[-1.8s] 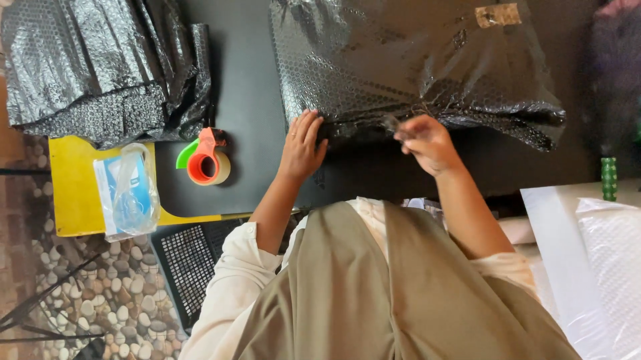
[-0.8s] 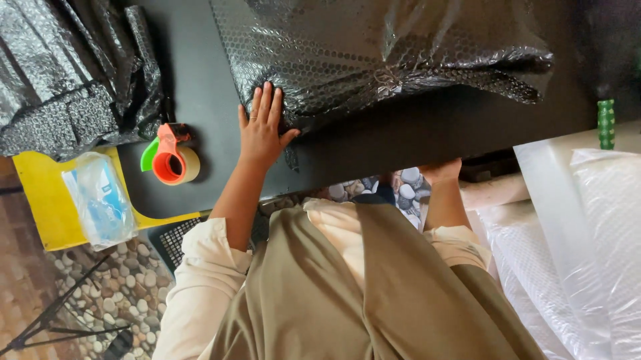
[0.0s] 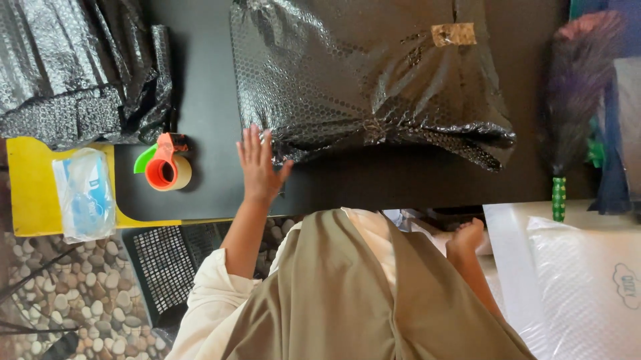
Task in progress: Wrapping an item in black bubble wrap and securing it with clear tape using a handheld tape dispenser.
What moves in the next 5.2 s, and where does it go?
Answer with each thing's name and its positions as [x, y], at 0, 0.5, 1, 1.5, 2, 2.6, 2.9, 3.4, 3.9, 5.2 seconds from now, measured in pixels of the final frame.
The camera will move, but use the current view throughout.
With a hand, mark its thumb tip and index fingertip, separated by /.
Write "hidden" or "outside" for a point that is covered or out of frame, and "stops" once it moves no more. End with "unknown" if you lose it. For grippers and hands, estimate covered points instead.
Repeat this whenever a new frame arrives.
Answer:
black bubble-wrapped parcel: [363, 65] [354, 49] [353, 48] [359, 58] [351, 57] [347, 57] [347, 53] [347, 52] [351, 72] [340, 65]
left hand: [295, 160]/[268, 131] [298, 123]/[281, 98] [432, 166]/[456, 142] [441, 173]/[437, 175] [440, 168]/[442, 167] [436, 160]/[441, 149] [448, 143]/[448, 133] [441, 132]/[441, 130] [233, 223]/[227, 214] [240, 249]/[243, 251]
right hand: [477, 218]/[469, 228] [467, 163]/[471, 137] [475, 162]/[478, 153] [465, 182]/[448, 149] [436, 174]/[438, 161] [447, 148]/[445, 145] [447, 138]/[450, 132] [441, 146]/[442, 129] [437, 143]/[435, 130] [434, 139]/[430, 130]

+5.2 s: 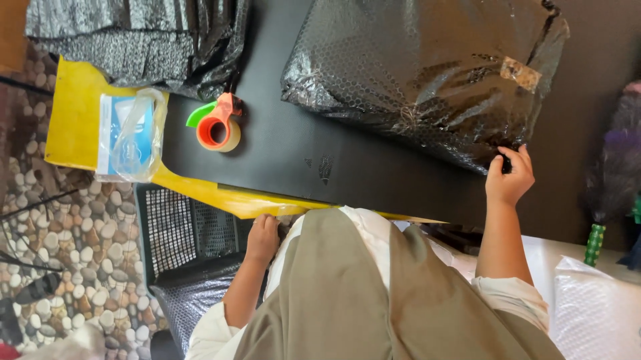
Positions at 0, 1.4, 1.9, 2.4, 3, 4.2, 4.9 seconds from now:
black bubble-wrapped parcel: [426, 65] [423, 55] [431, 55] [440, 57] [446, 59] [418, 62] [399, 105]
feather duster with green handle: [618, 165] [618, 165] [618, 165] [618, 165] [618, 165] [574, 95] [471, 60]
strip of clear tape: [284, 210] [479, 204] [494, 156] [494, 154] [492, 162] stops
left hand: [274, 223]/[276, 226] [474, 193]/[472, 183] [482, 149]/[488, 136] [489, 139]/[487, 134] [514, 137]/[528, 119] [298, 66]/[283, 68] [301, 151]/[270, 114]
right hand: [502, 158]/[500, 148] [510, 162]/[508, 152] [519, 170]/[514, 153] [512, 166]/[512, 164] [507, 186]/[517, 170] [551, 142]/[537, 152] [459, 159]/[460, 161]

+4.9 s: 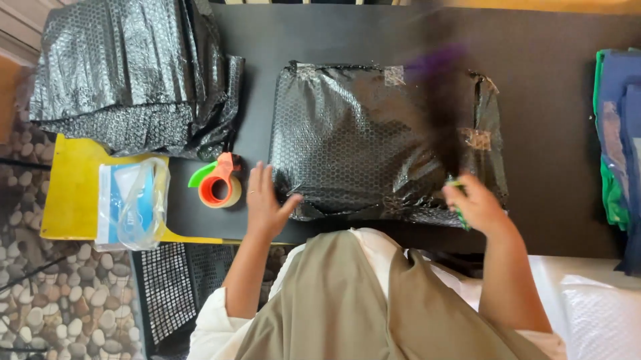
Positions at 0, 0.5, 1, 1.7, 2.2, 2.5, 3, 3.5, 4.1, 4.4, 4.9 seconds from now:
feather duster with green handle: [443, 100] [383, 84] [369, 77] [369, 103] [420, 96] [391, 148] [375, 173] [410, 188] [440, 182] [542, 130] [514, 126]
left hand: [301, 197]/[268, 166] [319, 210]/[278, 165] [318, 208]/[278, 165] [316, 189]/[278, 157] [323, 177]/[291, 149] stops
right hand: [448, 189]/[449, 189] [423, 160]/[422, 143] [412, 142]/[410, 126] [447, 162]/[440, 149] [471, 170]/[468, 154] [467, 188]/[462, 174] [459, 203]/[454, 181] [498, 228]/[493, 215] [525, 238]/[521, 224] [558, 210]/[564, 201] [535, 197]/[542, 190]

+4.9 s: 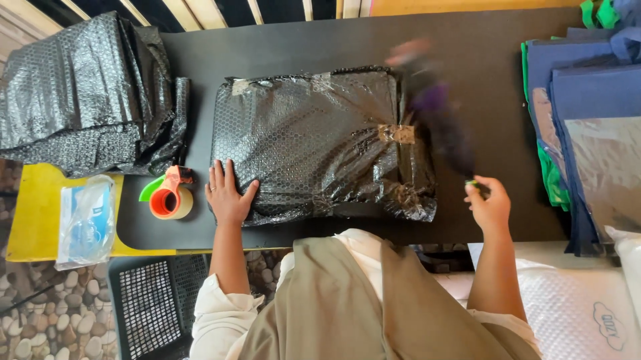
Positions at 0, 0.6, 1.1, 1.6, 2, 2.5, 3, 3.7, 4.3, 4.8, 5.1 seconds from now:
black bubble-wrapped parcel: [320, 147] [327, 150] [333, 167] [325, 140] stops
feather duster with green handle: [441, 120] [469, 137] [469, 137] [467, 133] [481, 115] [270, 151] [244, 169] [262, 140] [336, 122] [319, 159] [367, 93]
left hand: [259, 183]/[229, 160] [220, 182]/[210, 181] [157, 157]/[185, 151] [249, 171]/[219, 153] [248, 171]/[218, 152] [247, 173]/[213, 157] [235, 174]/[229, 185] [247, 174]/[215, 157] [268, 173]/[240, 150] [267, 172]/[245, 154] [269, 175]/[246, 151]
right hand: [469, 186]/[476, 179] [440, 173]/[442, 179] [501, 178]/[495, 157] [450, 175]/[479, 161] [471, 175]/[473, 170] [352, 165]/[345, 154] [336, 174]/[330, 164] [344, 158]/[338, 148] [407, 165]/[404, 156] [399, 176]/[393, 167] [416, 155]/[414, 143]

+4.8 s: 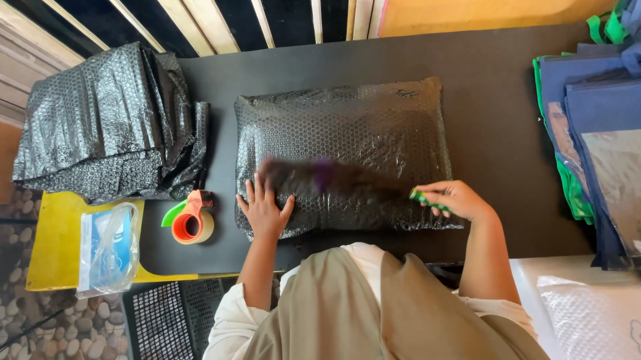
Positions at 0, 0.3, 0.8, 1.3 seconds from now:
feather duster with green handle: [343, 181] [389, 115] [403, 112] [443, 152]
right hand: [426, 197]/[419, 187] [442, 176]/[438, 164] [447, 174]/[445, 163] [501, 214]/[495, 206]

